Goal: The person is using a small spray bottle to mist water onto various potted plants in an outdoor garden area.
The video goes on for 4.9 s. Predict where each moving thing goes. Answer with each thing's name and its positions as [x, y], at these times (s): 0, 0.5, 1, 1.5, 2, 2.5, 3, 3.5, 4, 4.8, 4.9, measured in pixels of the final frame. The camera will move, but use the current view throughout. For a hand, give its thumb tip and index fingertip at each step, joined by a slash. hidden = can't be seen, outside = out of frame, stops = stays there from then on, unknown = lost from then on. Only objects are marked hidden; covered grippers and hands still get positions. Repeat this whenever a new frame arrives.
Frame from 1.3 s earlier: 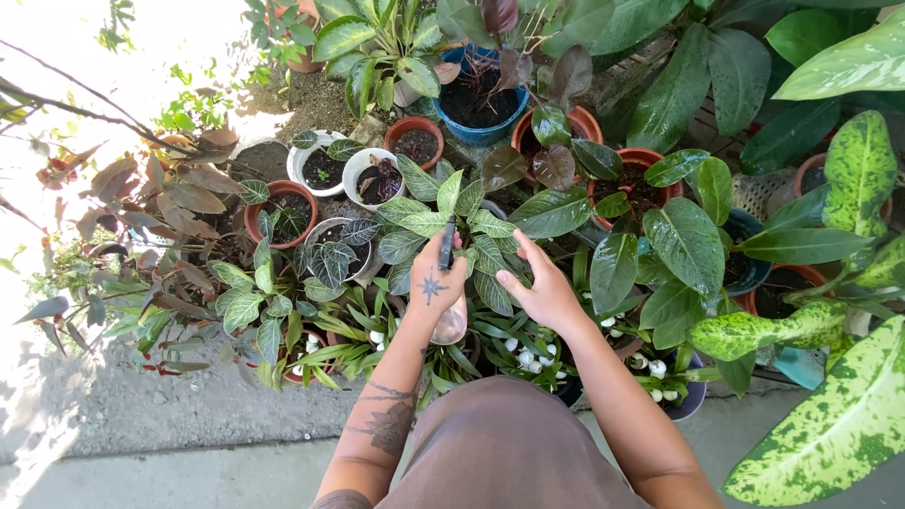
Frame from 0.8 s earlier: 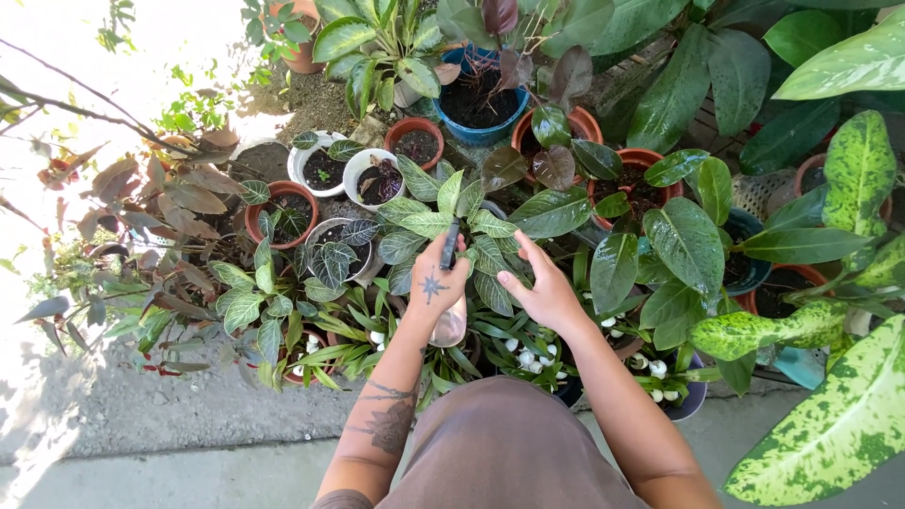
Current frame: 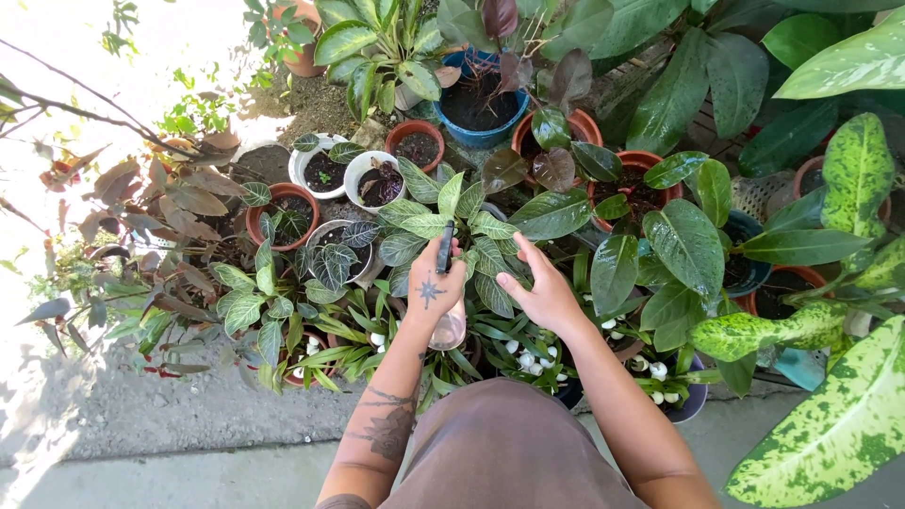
small clear spray bottle with black nozzle: [448, 304] [445, 301] [452, 303] [449, 304] [446, 302] [451, 306] [454, 307] [456, 310] [451, 311] [463, 316] [466, 316]
left hand: [456, 265]/[458, 247] [455, 263]/[454, 245] [464, 264]/[468, 247] [460, 265]/[461, 249] [459, 263]/[459, 246] [465, 266]/[466, 250] [468, 269]/[472, 252] [469, 273]/[470, 252] [462, 273]/[461, 253] [474, 280]/[474, 257] [480, 281]/[477, 255]
right hand: [499, 278]/[516, 235] [500, 278]/[515, 234] [501, 276]/[517, 233] [501, 278]/[517, 235] [502, 279]/[517, 235] [502, 280]/[518, 237] [504, 282]/[519, 238] [509, 286]/[525, 243] [507, 291]/[524, 248] [512, 295]/[530, 251] [513, 297]/[531, 252]

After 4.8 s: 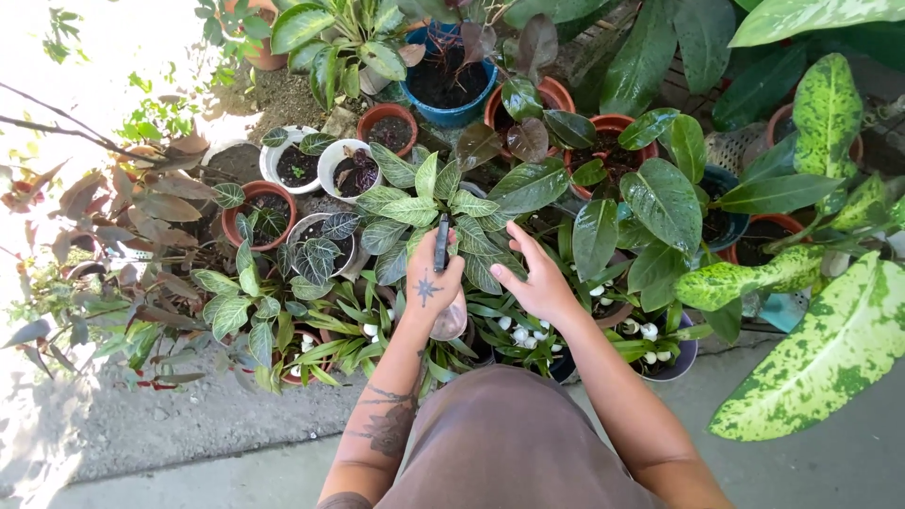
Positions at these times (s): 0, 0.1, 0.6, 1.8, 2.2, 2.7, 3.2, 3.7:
small clear spray bottle with black nozzle: [447, 296] [450, 295] [491, 284] [582, 342] [577, 337] [584, 335] [572, 341] [584, 337]
left hand: [454, 258]/[452, 235] [460, 259]/[456, 233] [515, 266]/[493, 235] [550, 310]/[543, 264] [541, 302]/[534, 262] stops
right hand: [493, 269]/[508, 223] [494, 271]/[509, 224] [498, 303]/[508, 238] [583, 292]/[596, 295] [575, 284]/[585, 289] [595, 285]/[602, 294] [576, 289]/[584, 297] [596, 288]/[602, 296]

